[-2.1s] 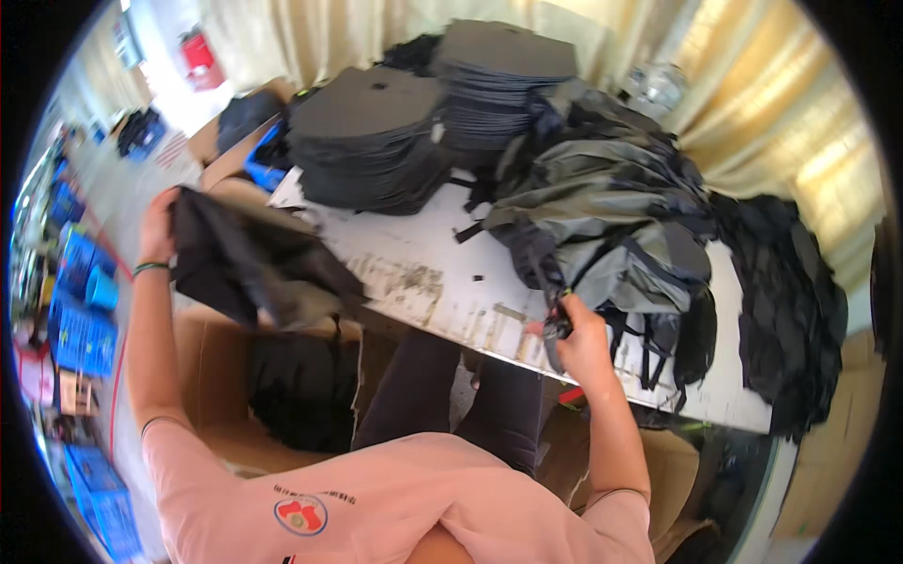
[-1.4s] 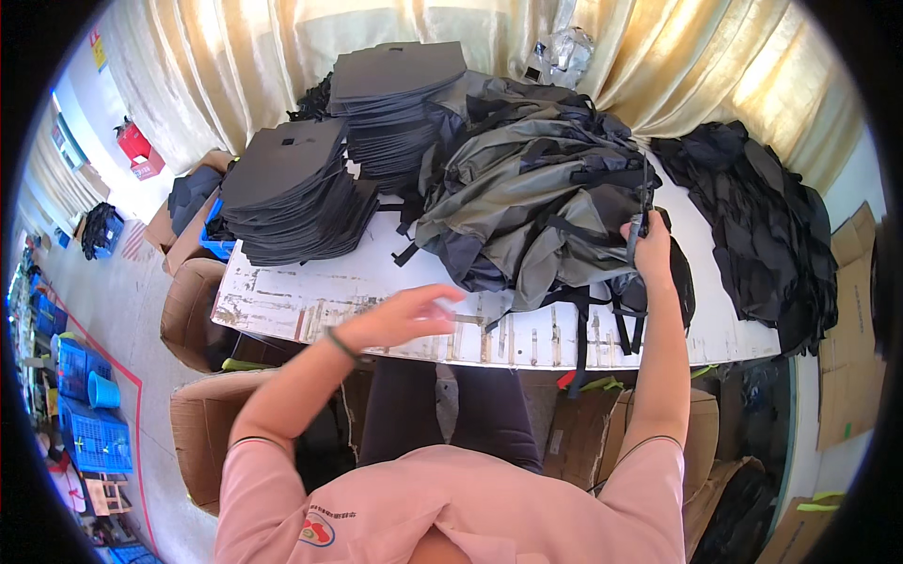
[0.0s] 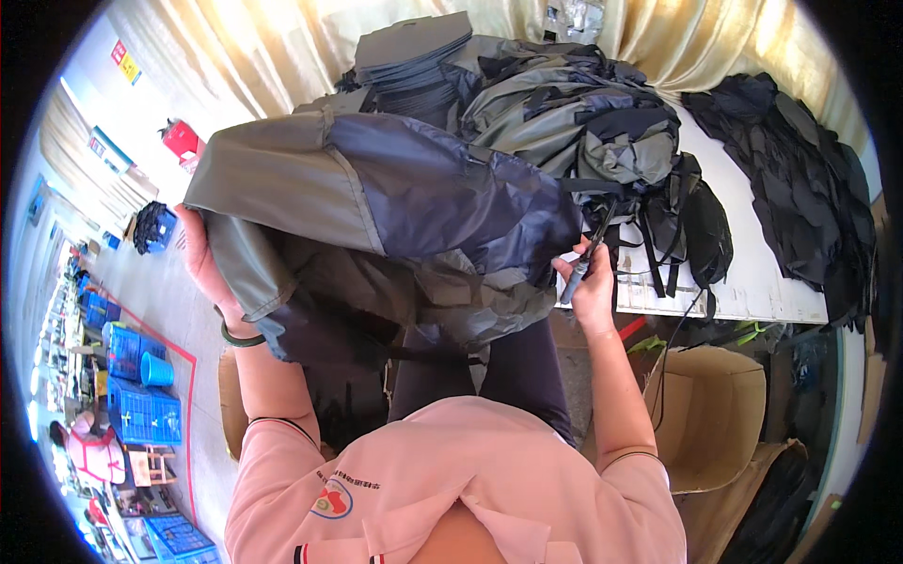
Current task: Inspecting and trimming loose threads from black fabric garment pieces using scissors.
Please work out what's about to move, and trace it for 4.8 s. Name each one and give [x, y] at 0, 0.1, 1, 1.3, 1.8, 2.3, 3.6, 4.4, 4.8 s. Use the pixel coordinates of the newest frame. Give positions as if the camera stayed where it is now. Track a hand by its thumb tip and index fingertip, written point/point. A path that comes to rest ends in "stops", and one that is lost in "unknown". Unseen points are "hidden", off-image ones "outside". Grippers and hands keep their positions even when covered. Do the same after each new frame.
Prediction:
black-handled scissors: [590, 251] [586, 253] [602, 210] [575, 294] [588, 279] [594, 260] [460, 274] stops
olive and black fabric piece: [388, 226] [375, 235] [483, 325] [488, 326] [474, 325] [462, 330] [440, 332] stops
left hand: [174, 214]/[206, 169] [163, 234]/[190, 189] [339, 306]/[325, 289] [405, 341]/[412, 322] [374, 288]/[369, 284] [386, 275]/[391, 265] [402, 275]/[406, 268] stops
right hand: [555, 263]/[577, 251] [556, 259]/[576, 249] [588, 223]/[598, 210] [582, 308]/[577, 289] [575, 300]/[579, 286] [581, 291]/[588, 278] [471, 300]/[478, 264] [476, 298]/[481, 267] [476, 294]/[481, 264]

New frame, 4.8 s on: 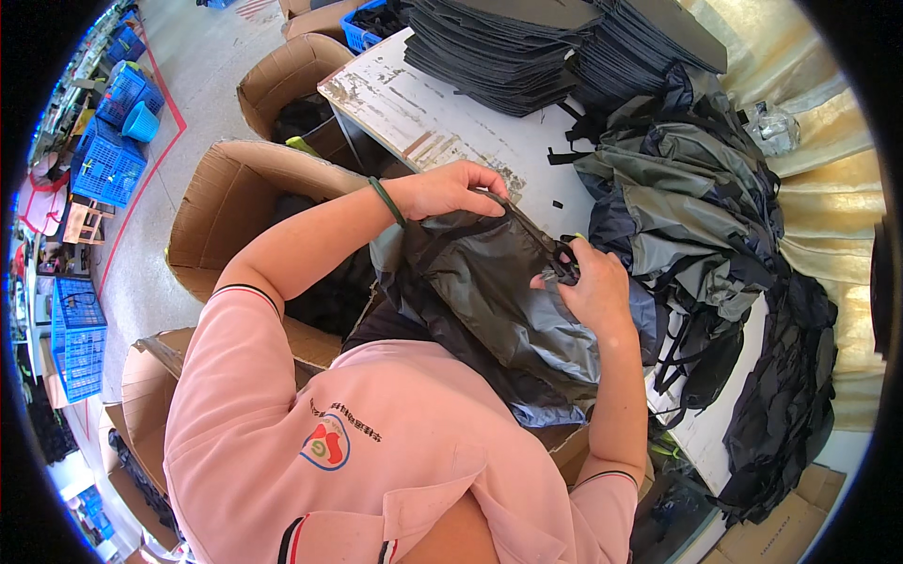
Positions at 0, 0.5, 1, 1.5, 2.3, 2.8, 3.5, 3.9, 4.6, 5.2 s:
black-handled scissors: [555, 254] [609, 301] [599, 377] [585, 381] [602, 369] [551, 345] [550, 248] [574, 243] [565, 271] [578, 294]
olive and black fabric piece: [497, 300] [515, 271] [515, 258] [514, 252] [499, 256] [501, 247] [495, 262] [503, 287] [504, 298] [505, 302]
left hand: [501, 215]/[506, 210] [532, 157]/[537, 153] [491, 106]/[485, 95] [410, 206]/[415, 216] [380, 185]/[408, 181] [391, 187]/[420, 181] [423, 177]/[406, 134] [492, 259]/[512, 249] [509, 248]/[526, 242] [503, 242]/[523, 244]
right hand: [548, 283]/[575, 262] [592, 320]/[607, 312] [581, 388]/[596, 383] [560, 378]/[577, 382] [576, 368]/[593, 366] [549, 368]/[557, 345] [512, 259]/[531, 246] [525, 272]/[544, 260] [581, 309]/[603, 286] [572, 317]/[592, 299]

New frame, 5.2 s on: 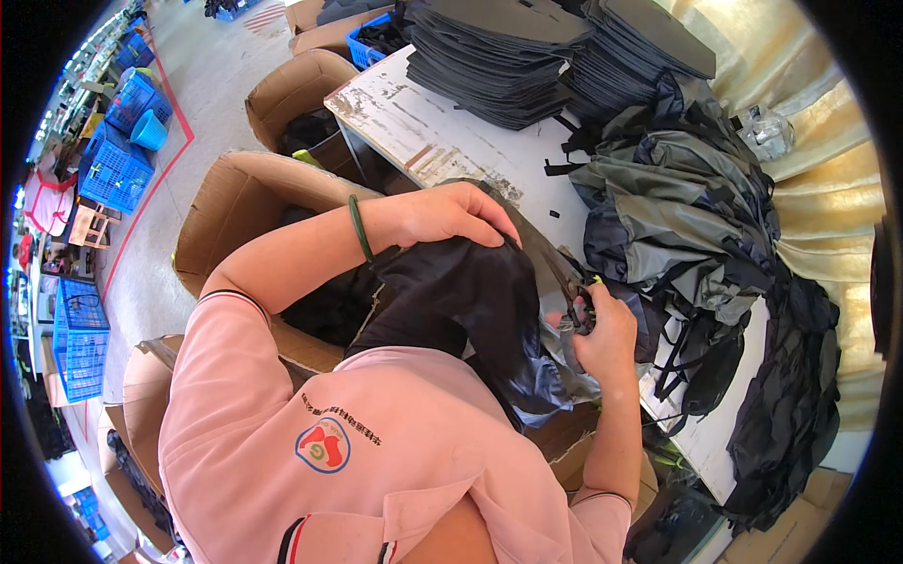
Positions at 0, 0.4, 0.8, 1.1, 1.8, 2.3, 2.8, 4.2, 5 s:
black-handled scissors: [574, 299] [557, 290] [560, 294] [560, 284] [638, 315] [639, 309] [703, 322] [722, 367] [716, 330]
olive and black fabric piece: [501, 303] [500, 303] [499, 304] [498, 303] [331, 114] [309, 85] hidden hidden hidden
olive and black fabric piece: hidden hidden hidden hidden hidden [673, 236] [683, 248] [702, 304] [752, 323]
black zippered pouch: [711, 371] [711, 371] [711, 371] [711, 371] [711, 371] [711, 371] [711, 371] [723, 385] [727, 410]
right hand: [568, 322]/[588, 303] [559, 322]/[579, 299] [563, 319]/[582, 304] [569, 316]/[585, 300] [610, 317]/[635, 317] [608, 311]/[634, 317] [693, 303]/[711, 317] [708, 374]/[718, 384] [707, 330]/[713, 343]

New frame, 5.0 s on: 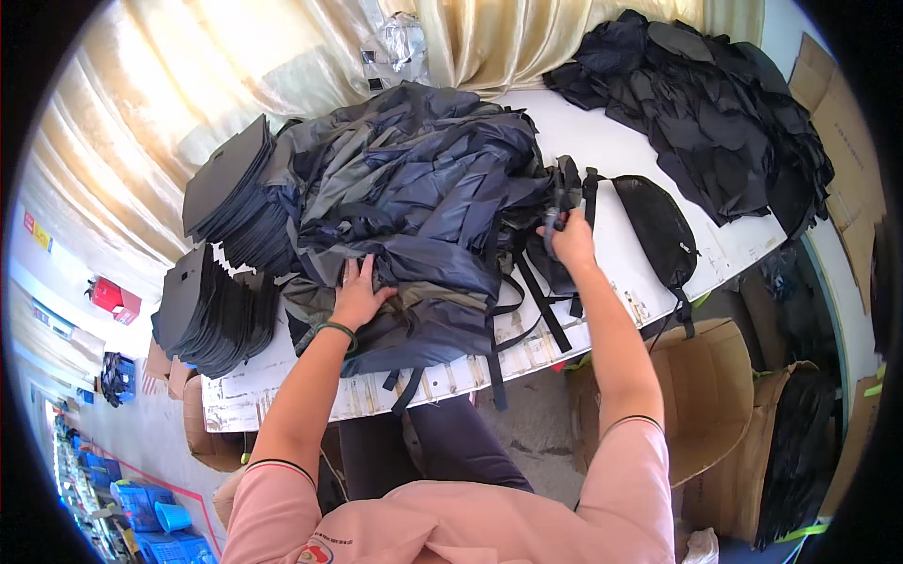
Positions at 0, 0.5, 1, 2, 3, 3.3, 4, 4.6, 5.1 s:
black-handled scissors: [556, 211] [602, 17] [547, 68] [417, 216] [443, 354] [494, 332] [372, 395] [333, 416] [345, 422]
olive and black fabric piece: [553, 233] [569, 154] [495, 266] [370, 443] [369, 446] [382, 435] [350, 448] [344, 460] [350, 463]
right hand: [547, 225]/[570, 220] [548, 24]/[570, 23] unknown

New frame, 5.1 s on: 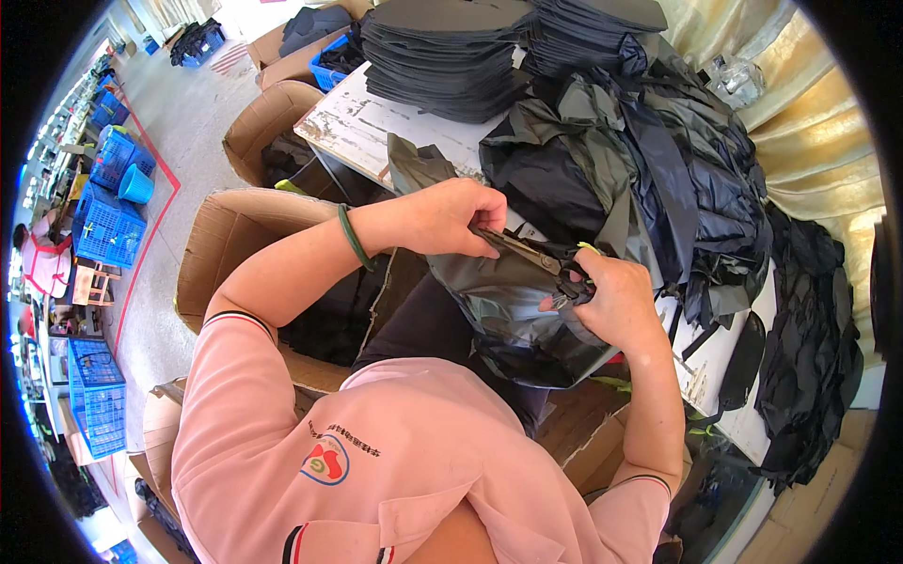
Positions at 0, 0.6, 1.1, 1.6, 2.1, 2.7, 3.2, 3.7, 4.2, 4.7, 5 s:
black-handled scissors: [556, 268] [604, 317] [566, 363] [550, 346] [608, 344] [600, 356] [605, 360] [579, 336] [663, 326] stops
olive and black fabric piece: [515, 303] [518, 262] [500, 259] [505, 262] [510, 265] [511, 259] [511, 263] [499, 258] [502, 268] [506, 264] [512, 261]
left hand: [490, 258]/[485, 234] [504, 138]/[500, 119] [504, 338]/[517, 329] [530, 343]/[535, 338] [543, 341]/[550, 331] [546, 347]/[555, 339] [543, 349]/[551, 343] [535, 312]/[537, 303] [413, 239]/[422, 242] [386, 180]/[403, 183] [422, 249]/[417, 221]
right hand: [555, 305]/[588, 280] [579, 332]/[605, 325] [557, 382]/[575, 365] [551, 371]/[565, 350] [594, 355]/[610, 344] [617, 385]/[629, 361] [624, 385]/[634, 367] [570, 352]/[586, 333] [631, 328]/[644, 328] stops

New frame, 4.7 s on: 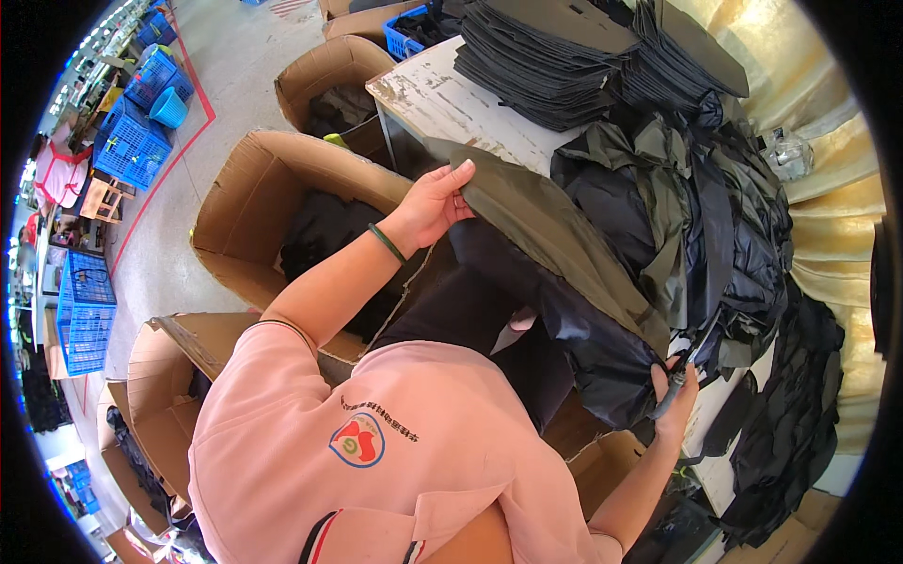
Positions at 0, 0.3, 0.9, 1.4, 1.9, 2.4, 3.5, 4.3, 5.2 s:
black-handled scissors: [680, 374] [680, 367] [674, 360] [588, 311] [583, 309] [666, 329] [775, 380] [731, 359] [616, 335]
olive and black fabric piece: [564, 275] [560, 272] [561, 284] [520, 289] [516, 294] [462, 199] hidden hidden hidden
olive and black fabric piece: [628, 204] [628, 204] [628, 204] [628, 204] [628, 204] [628, 204] [656, 253] [582, 288] [535, 285]
left hand: [467, 164]/[482, 171] [488, 241]/[489, 213] [505, 281]/[517, 276] [529, 261]/[545, 260] [530, 265]/[545, 261] [384, 46]/[395, 41] [663, 174]/[676, 144] [508, 135]/[513, 131] [501, 194]/[511, 182]
right hand: [658, 367]/[670, 370] [655, 364]/[667, 367] [656, 360]/[673, 362] [581, 340]/[608, 310] [577, 339]/[606, 322] [645, 326]/[662, 323] [738, 360]/[757, 365] [721, 361]/[734, 360] [616, 355]/[628, 336]

